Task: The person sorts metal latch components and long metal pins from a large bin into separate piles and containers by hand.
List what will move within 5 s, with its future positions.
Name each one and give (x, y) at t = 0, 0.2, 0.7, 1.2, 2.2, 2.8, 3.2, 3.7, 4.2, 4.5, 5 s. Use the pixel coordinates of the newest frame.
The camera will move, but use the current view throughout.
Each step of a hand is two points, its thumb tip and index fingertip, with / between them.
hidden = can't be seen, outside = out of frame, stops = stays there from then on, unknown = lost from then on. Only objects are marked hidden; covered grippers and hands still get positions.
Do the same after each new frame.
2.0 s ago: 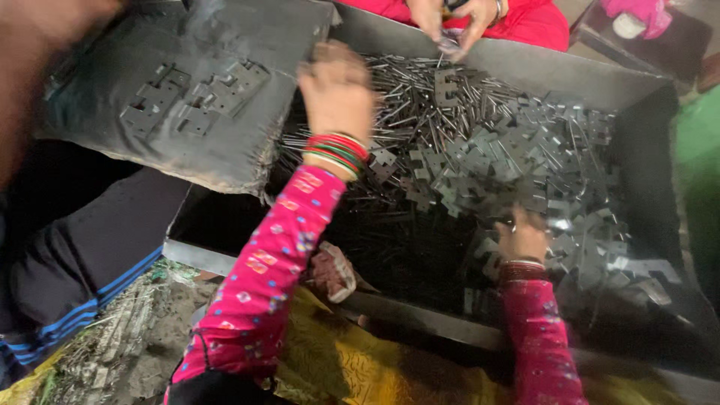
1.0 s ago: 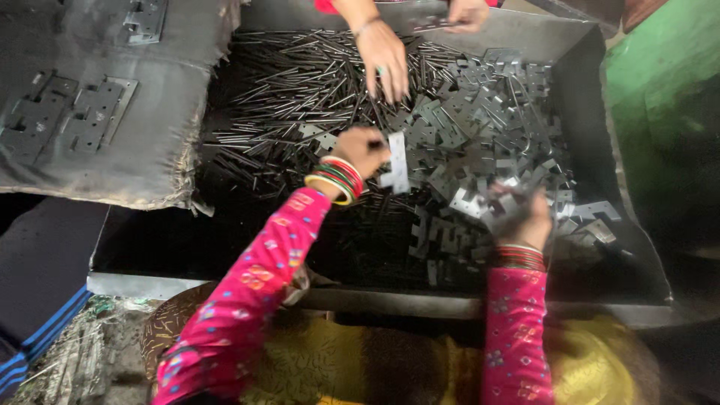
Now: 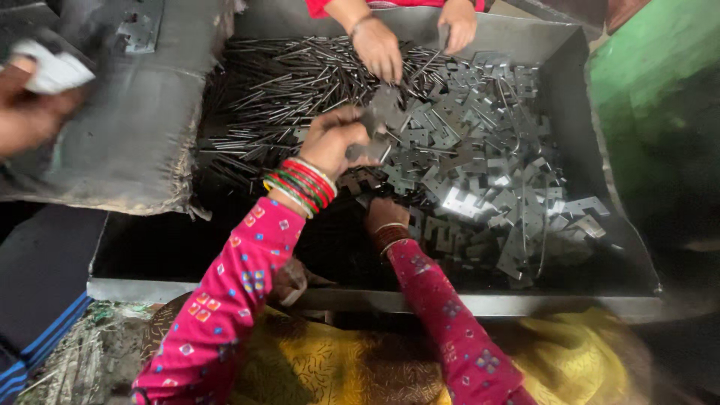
steel hinge with pin: (379, 124) (370, 150) (418, 201) (349, 111) outside outside outside hidden hidden hidden hidden
steel hinge with pin: hidden hidden hidden hidden (312, 110) (138, 103) (138, 103) (138, 103) (138, 103) (138, 103) hidden
left hand: (362, 132)/(372, 116) (365, 136)/(371, 136) (426, 201)/(411, 187) (337, 136)/(341, 116) (318, 111)/(305, 100) (225, 69)/(224, 55) (223, 66)/(220, 51) (260, 71)/(260, 63) (361, 145)/(350, 140) (393, 185)/(388, 173) (411, 174)/(413, 167)
right hand: (367, 210)/(377, 212) (364, 211)/(370, 208) (446, 200)/(423, 198) (419, 221)/(428, 211) (401, 254)/(408, 247) (396, 260)/(402, 258) (393, 258)/(398, 258) (395, 256)/(400, 253) (404, 244)/(414, 236) (458, 224)/(473, 199) (457, 223)/(465, 200)

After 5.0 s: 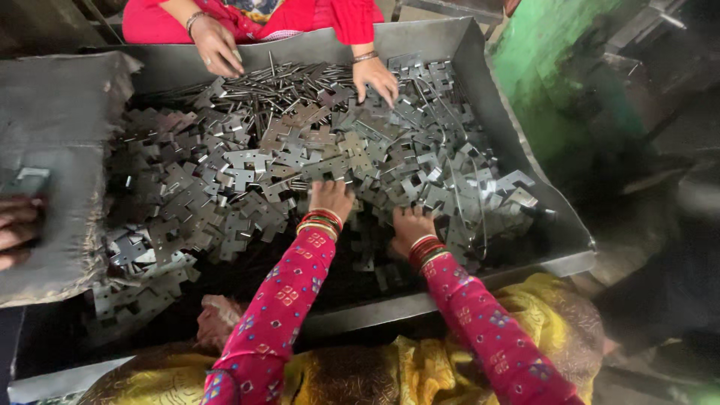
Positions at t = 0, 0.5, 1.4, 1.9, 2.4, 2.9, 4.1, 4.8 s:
steel hinge with pin: hidden hidden (270, 212) (266, 205) (298, 201) (306, 205) (336, 214) (19, 191)
left hand: (344, 200)/(346, 192) (280, 229)/(278, 225) (272, 228)/(267, 221) (267, 214)/(258, 208) (294, 202)/(286, 194) (300, 200)/(294, 196) (340, 213)/(339, 210) (11, 191)/(4, 184)
right hand: (400, 239)/(401, 214) (400, 228)/(399, 212) (395, 208)/(409, 194) (394, 232)/(410, 221) (365, 224)/(376, 214) (373, 226)/(377, 211) (411, 221)/(395, 223) (386, 217)/(408, 209)

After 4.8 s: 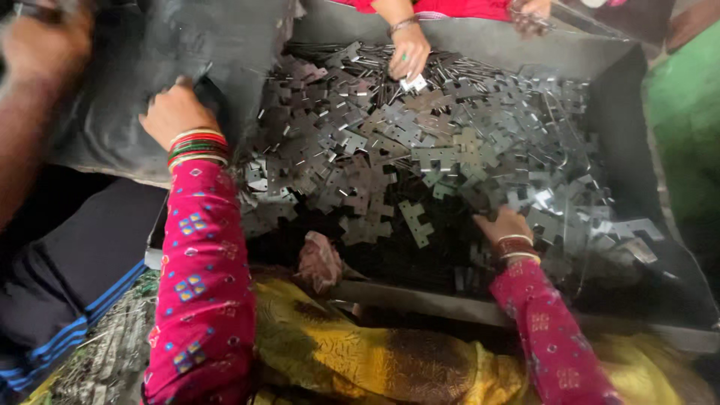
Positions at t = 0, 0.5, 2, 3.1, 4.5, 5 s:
steel hinge with pin: (205, 92) (189, 106) hidden hidden hidden hidden
steel hinge with pin: hidden (471, 203) (469, 222) (153, 95) stops
steel hinge with pin: hidden hidden hidden (529, 218) (456, 224) (204, 56)
left hand: (199, 91)/(196, 83) (411, 215)/(415, 208) (459, 239)/(447, 215) (404, 225)/(401, 220) (456, 229)/(443, 211) (201, 69)/(203, 74)
right hand: (475, 218)/(499, 217) (501, 201)/(492, 205) (481, 202)/(451, 205) (545, 206)/(541, 197) (474, 200)/(441, 210) (486, 213)/(504, 210)

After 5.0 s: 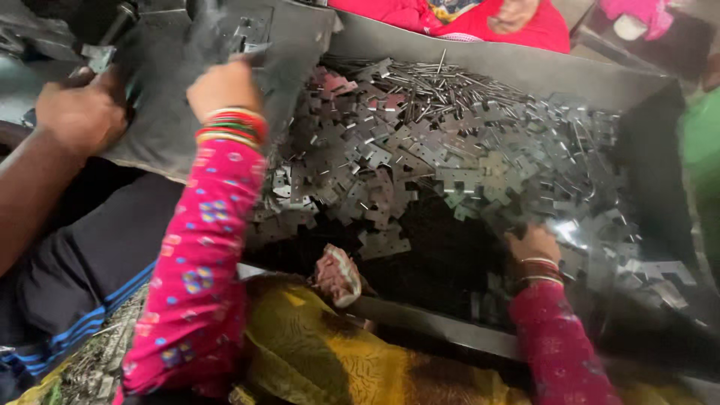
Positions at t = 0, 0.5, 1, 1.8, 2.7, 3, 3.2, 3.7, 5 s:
steel hinge with pin: (248, 62) (231, 103) stops
steel hinge with pin: hidden hidden (484, 229) (437, 155) (461, 196) (447, 176) (412, 141) (156, 78) (162, 96)
left hand: (241, 73)/(243, 78) (387, 150)/(384, 146) (394, 244)/(392, 241) (423, 125)/(432, 143) (443, 205)/(448, 191) (440, 195)/(442, 184) (408, 166)/(409, 156) (160, 89)/(153, 80) (424, 137)/(444, 161)
right hand: (505, 233)/(524, 232) (504, 223)/(508, 221) (468, 225)/(469, 222) (512, 208)/(499, 203) (490, 214)/(514, 201) (465, 255)/(479, 242) (458, 268)/(464, 262) (460, 269)/(463, 261) (502, 230)/(496, 230)

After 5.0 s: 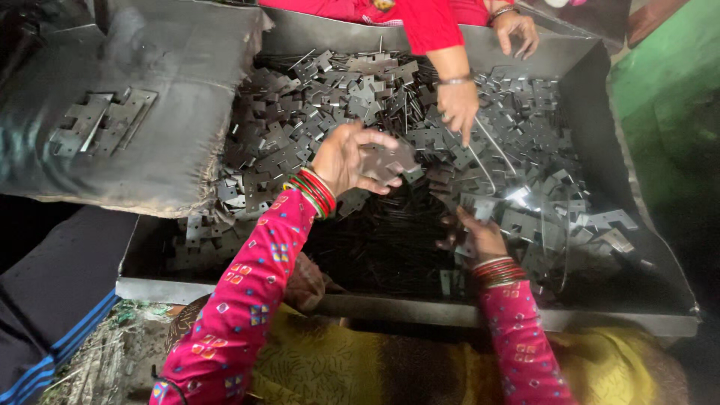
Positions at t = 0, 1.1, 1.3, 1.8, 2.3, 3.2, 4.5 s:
steel hinge with pin: (388, 161) (256, 86) (164, 85) (142, 124) hidden hidden hidden
steel hinge with pin: hidden hidden hidden (468, 149) (428, 193) (425, 202) (154, 124)
left hand: (367, 132)/(392, 152) (251, 99)/(249, 98) (161, 109)/(163, 104) (358, 191)/(357, 191) (361, 172)/(361, 166) (429, 213)/(416, 187) (346, 194)/(329, 174)
right hand: (460, 211)/(455, 212) (426, 186)/(424, 177) (436, 166)/(443, 164) (482, 180)/(479, 161) (424, 200)/(435, 199) (445, 187)/(423, 186) (464, 171)/(461, 157)

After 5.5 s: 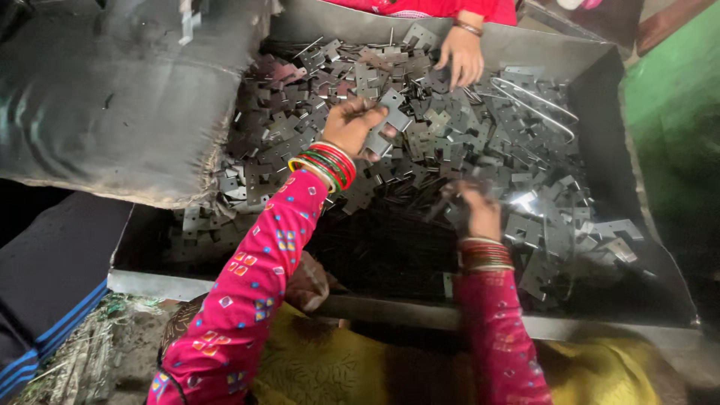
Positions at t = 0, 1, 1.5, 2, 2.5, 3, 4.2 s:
steel hinge with pin: (386, 121) (276, 70) (151, 104) (151, 104) hidden hidden hidden
steel hinge with pin: hidden hidden (472, 179) (448, 199) (379, 129) (439, 203) (155, 116)
left hand: (386, 112)/(390, 113) (254, 101)/(249, 98) (290, 122)/(283, 101) (369, 189)/(369, 183) (358, 104)/(357, 108) (437, 209)/(414, 198) (356, 191)/(354, 191)
right hand: (455, 190)/(452, 186) (424, 181)/(432, 177) (479, 193)/(483, 176) (439, 196)/(438, 189) (396, 192)/(401, 190) (461, 191)/(440, 198) (518, 201)/(516, 188)

